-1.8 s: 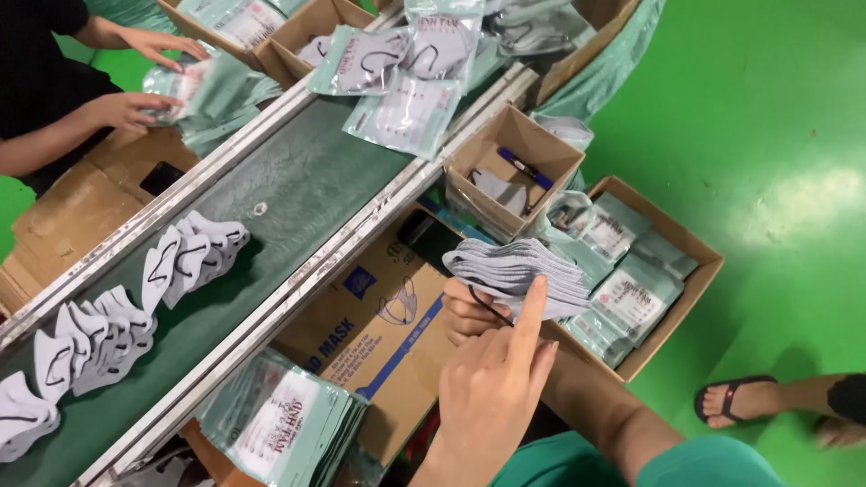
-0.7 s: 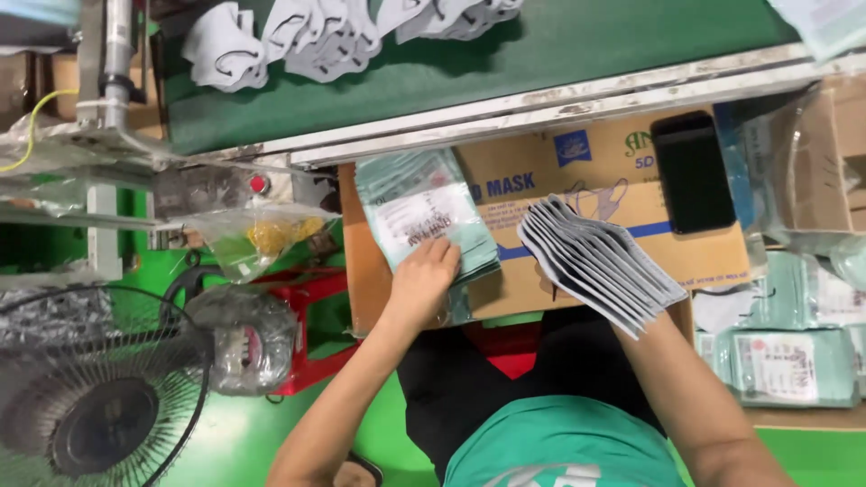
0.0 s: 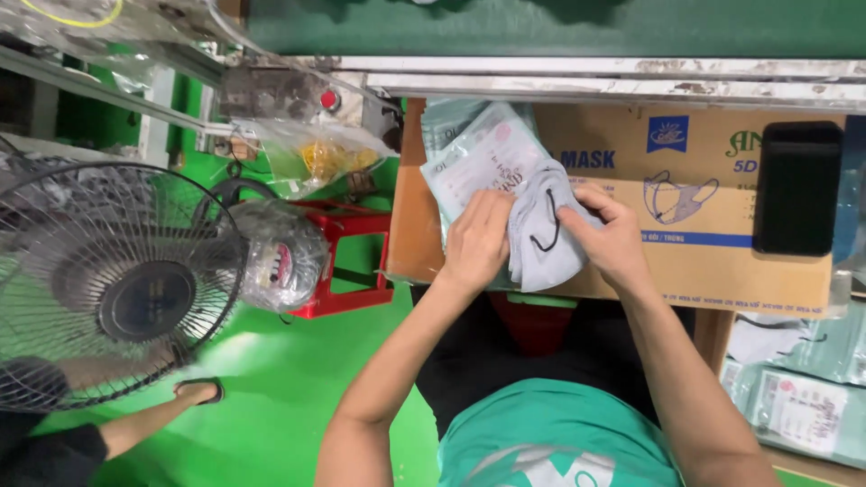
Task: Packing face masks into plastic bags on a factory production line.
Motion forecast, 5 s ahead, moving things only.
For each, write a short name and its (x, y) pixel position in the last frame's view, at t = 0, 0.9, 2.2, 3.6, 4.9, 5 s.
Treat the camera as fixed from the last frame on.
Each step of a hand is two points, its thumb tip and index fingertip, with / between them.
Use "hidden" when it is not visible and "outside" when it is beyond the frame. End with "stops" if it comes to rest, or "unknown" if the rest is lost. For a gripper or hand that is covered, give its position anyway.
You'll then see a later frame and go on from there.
stack of grey face masks: (548, 227) (526, 208) (601, 278) hidden hidden hidden
mint green plastic mask bag: (484, 169) (439, 176) (619, 264) hidden hidden hidden
stack of grey face masks: hidden outside outside (677, 207) (526, 231) (519, 220)
mint green plastic mask bag: hidden hidden (496, 164) (496, 164) (456, 178) (453, 183)
left hand: (502, 217)/(513, 199) (497, 213)/(480, 196) (559, 250)/(559, 239) (646, 261)/(643, 163) (481, 217)/(486, 203) (483, 214)/(484, 196)
right hand: (563, 215)/(564, 198) (559, 227)/(550, 210) (646, 237)/(656, 236) (649, 245)/(758, 156) (540, 214)/(540, 198) (536, 221)/(544, 209)

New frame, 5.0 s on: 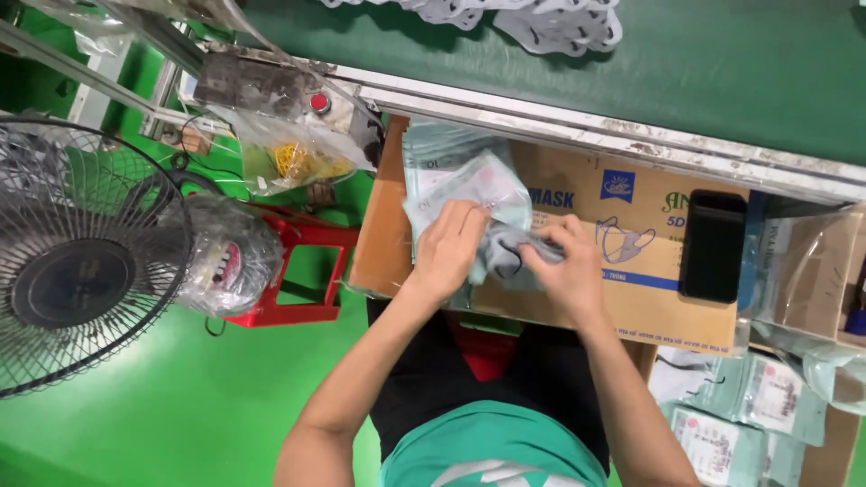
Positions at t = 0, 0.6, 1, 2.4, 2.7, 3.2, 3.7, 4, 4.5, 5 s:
stack of grey face masks: (511, 246) (537, 257) (503, 218) (663, 294) (840, 280) hidden hidden hidden hidden hidden
mint green plastic mask bag: (470, 200) (500, 216) (502, 211) (682, 278) (858, 271) hidden hidden hidden hidden hidden
stack of grey face masks: (559, 27) (559, 27) (559, 27) (559, 27) (559, 27) (730, 66) (639, 263) (624, 264) (623, 259) (650, 289)
left hand: (483, 235)/(489, 218) (513, 251)/(494, 223) (560, 298)/(571, 292) (644, 269)/(647, 257) (776, 260)/(780, 250) (695, 82)/(713, 69) (603, 313)/(607, 223) (603, 296)/(595, 218) (550, 273)/(557, 239) (458, 254)/(464, 246)
right hand: (525, 249)/(533, 239) (544, 237)/(567, 213) (550, 265)/(545, 258) (659, 277)/(664, 264) (815, 277)/(819, 279) (844, 234)/outside (615, 301)/(685, 225) (586, 299)/(674, 222) (641, 266)/(642, 248) (628, 263)/(606, 263)

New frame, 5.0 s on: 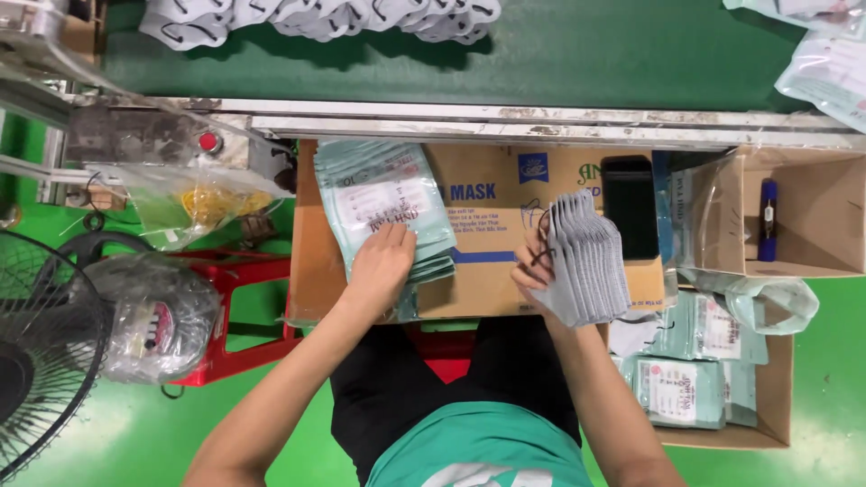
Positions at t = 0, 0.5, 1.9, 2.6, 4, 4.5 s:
stack of grey face masks: (585, 260) (447, 257) hidden (520, 323) hidden hidden
mint green plastic mask bag: (388, 206) (392, 202) (494, 269) (531, 293) hidden hidden
stack of grey face masks: (440, 18) (440, 18) (440, 18) (440, 18) (624, 231) (539, 249)
left hand: (402, 257)/(406, 248) (399, 245)/(403, 232) (477, 301)/(466, 265) (476, 299)/(475, 284) (602, 266)/(609, 194) (531, 274)/(516, 203)
right hand: (565, 234)/(543, 238) (456, 243)/(462, 232) (514, 282)/(515, 254) (581, 247)/(585, 254) (589, 242)/(604, 202) (532, 276)/(571, 204)

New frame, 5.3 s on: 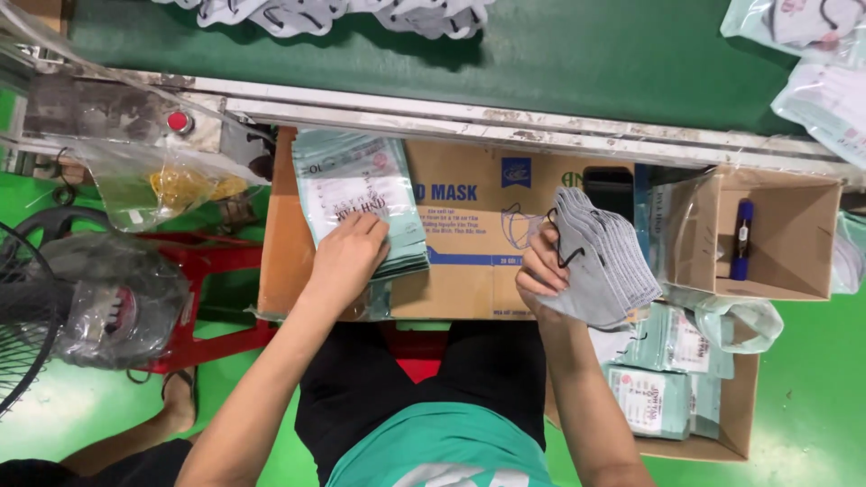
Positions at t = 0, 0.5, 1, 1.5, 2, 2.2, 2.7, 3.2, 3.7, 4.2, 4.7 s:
stack of grey face masks: (602, 260) (430, 251) (434, 242) (429, 238) (447, 269) (456, 284) (483, 329) (468, 331) hidden hidden hidden
mint green plastic mask bag: (359, 203) (371, 206) (371, 205) (352, 208) (468, 281) (463, 285) (489, 300) (482, 306) (496, 312) (503, 309) (507, 312)
left hand: (384, 247)/(380, 235) (402, 237)/(403, 223) (423, 267)/(411, 261) (403, 250)/(395, 231) (457, 315)/(447, 274) (446, 297)/(441, 282) (425, 279)/(426, 272) (453, 290)/(451, 284) (492, 324)/(490, 303) (503, 319)/(492, 307) (491, 308)/(483, 298)
right hand: (572, 242)/(554, 237) (447, 230)/(449, 210) (455, 237)/(463, 222) (470, 254)/(458, 234) (496, 286)/(493, 263) (498, 270)/(515, 245) (542, 243)/(542, 239) (519, 273)/(520, 269) (515, 306)/(513, 288) (507, 308)/(504, 298) (509, 311)/(509, 296)

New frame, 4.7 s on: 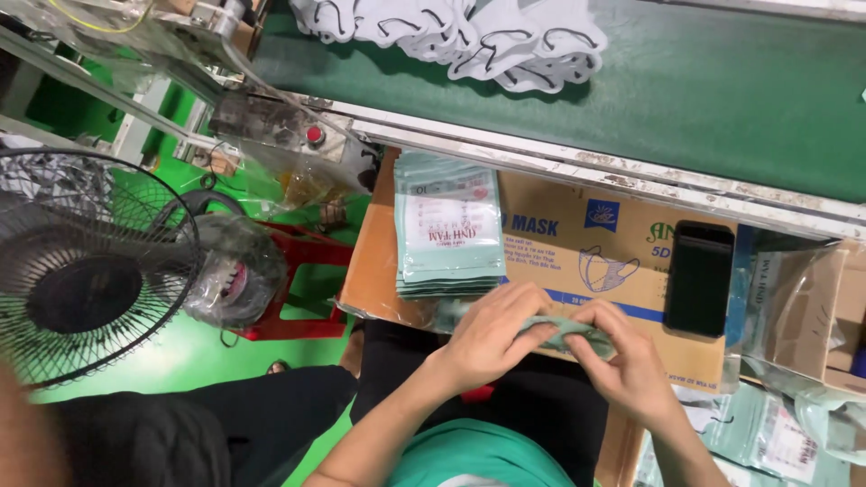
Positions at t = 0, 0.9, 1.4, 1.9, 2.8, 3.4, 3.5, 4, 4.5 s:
stack of grey face masks: (532, 47) (533, 32) (660, 259) (667, 295) (619, 292) (617, 289) (611, 276) (646, 279) (609, 281)
left hand: (550, 328)/(545, 316) (536, 69)/(559, 21) (607, 264)/(648, 228) (522, 216)/(527, 204) (583, 308)/(598, 257) (600, 314)/(584, 224) (587, 323)/(581, 230) (561, 272)/(568, 265) (595, 327)/(587, 233)
right hand: (567, 339)/(570, 325) outside (651, 277)/(666, 249) (654, 307)/(670, 289) (597, 330)/(665, 243) (600, 316)/(668, 246) (581, 318)/(667, 246) (651, 294)/(663, 291) (586, 312)/(672, 247)

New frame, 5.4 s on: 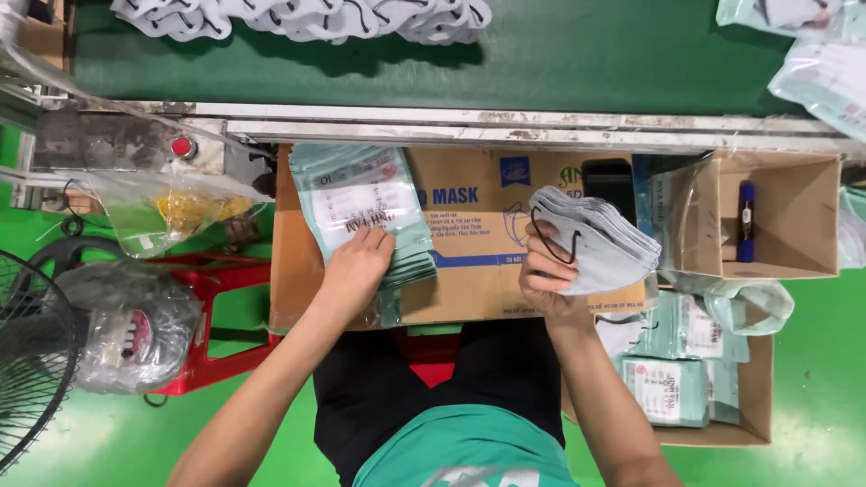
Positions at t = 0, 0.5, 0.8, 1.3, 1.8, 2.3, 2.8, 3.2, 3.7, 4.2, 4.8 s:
stack of grey face masks: (595, 241) (438, 260) (441, 252) (458, 247) (433, 223) (489, 302) (518, 292) (590, 215) hidden hidden hidden
mint green plastic mask bag: (363, 210) (357, 226) (368, 219) (406, 221) (425, 215) (501, 288) (535, 274) (606, 199) hidden hidden hidden
stack of grey face masks: (433, 19) (433, 19) (433, 19) (433, 19) (433, 19) (433, 19) (433, 19) (433, 19) outside (568, 74) (542, 284)
left hand: (381, 260)/(386, 249) (399, 255)/(403, 241) (403, 249)/(399, 240) (445, 250)/(435, 230) (504, 313)/(503, 305) (441, 280)/(443, 266) (490, 271)/(489, 263) (528, 209)/(520, 169) (458, 60)/(447, 1) (537, 122)/(561, 44) (491, 304)/(503, 280)
right hand: (565, 227)/(558, 235) (450, 243)/(452, 223) (449, 248)/(462, 235) (467, 228)/(483, 200) (488, 256)/(484, 246) (544, 254)/(564, 225) (549, 250)/(551, 253) (667, 197)/(648, 182) (550, 35)/outside (615, 89)/(581, 58) (503, 99)/(504, 65)

